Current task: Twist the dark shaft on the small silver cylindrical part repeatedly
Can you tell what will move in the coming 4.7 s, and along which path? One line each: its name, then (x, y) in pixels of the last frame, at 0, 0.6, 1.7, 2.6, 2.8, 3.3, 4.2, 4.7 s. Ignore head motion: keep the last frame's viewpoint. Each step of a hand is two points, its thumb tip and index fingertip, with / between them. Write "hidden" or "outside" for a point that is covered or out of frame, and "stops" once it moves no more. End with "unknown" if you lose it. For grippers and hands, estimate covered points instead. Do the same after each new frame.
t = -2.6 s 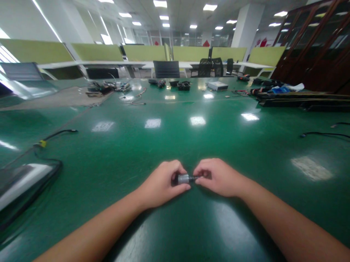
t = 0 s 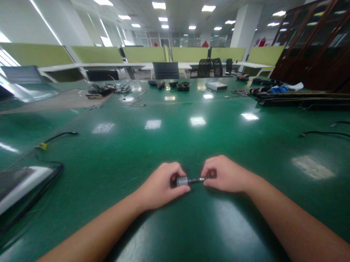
right hand: (207, 183)/(204, 181) (209, 183)/(206, 180) (195, 186)/(191, 184) (198, 185)/(194, 183) (199, 185)/(196, 184) (202, 185)/(200, 183) (211, 179)/(209, 176) (210, 182)/(207, 179)

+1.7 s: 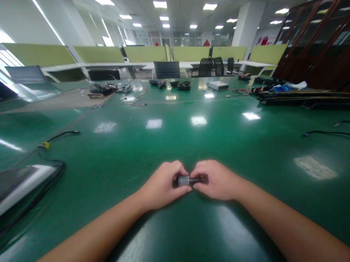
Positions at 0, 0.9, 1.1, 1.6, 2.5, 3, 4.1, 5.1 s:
right hand: (196, 186)/(191, 184) (198, 185)/(194, 183) (200, 185)/(197, 184) (203, 185)/(200, 183) (211, 179)/(209, 176) (210, 182)/(208, 179) (194, 183)/(190, 181) (195, 184)/(191, 183)

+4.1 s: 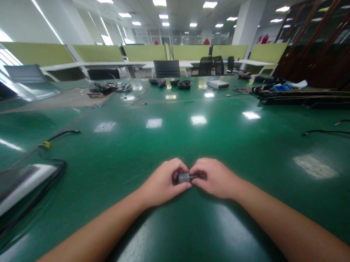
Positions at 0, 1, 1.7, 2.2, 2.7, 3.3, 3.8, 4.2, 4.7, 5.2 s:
right hand: (194, 181)/(191, 179) (196, 182)/(192, 181) (199, 182)/(195, 181) (204, 181)/(200, 180) (213, 176)/(208, 175) (198, 181)/(195, 179) (193, 182)/(190, 180) (195, 182)/(192, 181) (198, 182)/(196, 181) (210, 179)/(206, 179)

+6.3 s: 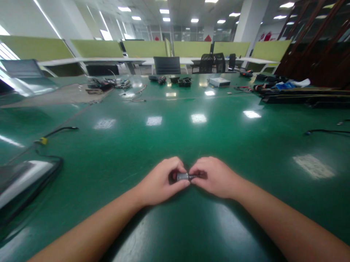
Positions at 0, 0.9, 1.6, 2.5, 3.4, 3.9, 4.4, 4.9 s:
right hand: (193, 181)/(191, 179) (195, 180)/(192, 180) (201, 181)/(198, 179) (211, 177)/(208, 175) (193, 181)/(190, 179) (192, 181)/(190, 179) (194, 181)/(191, 180) (197, 180)/(195, 180)

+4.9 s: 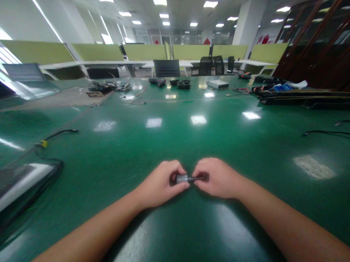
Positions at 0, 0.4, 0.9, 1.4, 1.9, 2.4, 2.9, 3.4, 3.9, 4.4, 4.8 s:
right hand: (197, 182)/(195, 182) (200, 183)/(198, 181) (212, 176)/(210, 175) (207, 178)/(205, 176) (193, 185)/(189, 183) (192, 187)/(189, 184) (194, 186)/(190, 184) (196, 186)/(191, 185) (202, 185)/(197, 184) (216, 173)/(211, 172) (210, 180)/(206, 179)

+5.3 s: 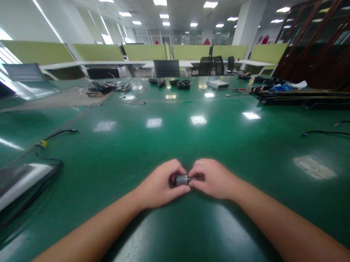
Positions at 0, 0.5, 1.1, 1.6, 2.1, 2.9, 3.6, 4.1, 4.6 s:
right hand: (190, 183)/(189, 182) (193, 185)/(189, 183) (194, 184)/(191, 183) (193, 184)/(192, 182) (196, 184)/(195, 183) (208, 179)/(206, 178) (210, 181)/(207, 180) (189, 183)/(187, 181) (192, 185)/(188, 182)

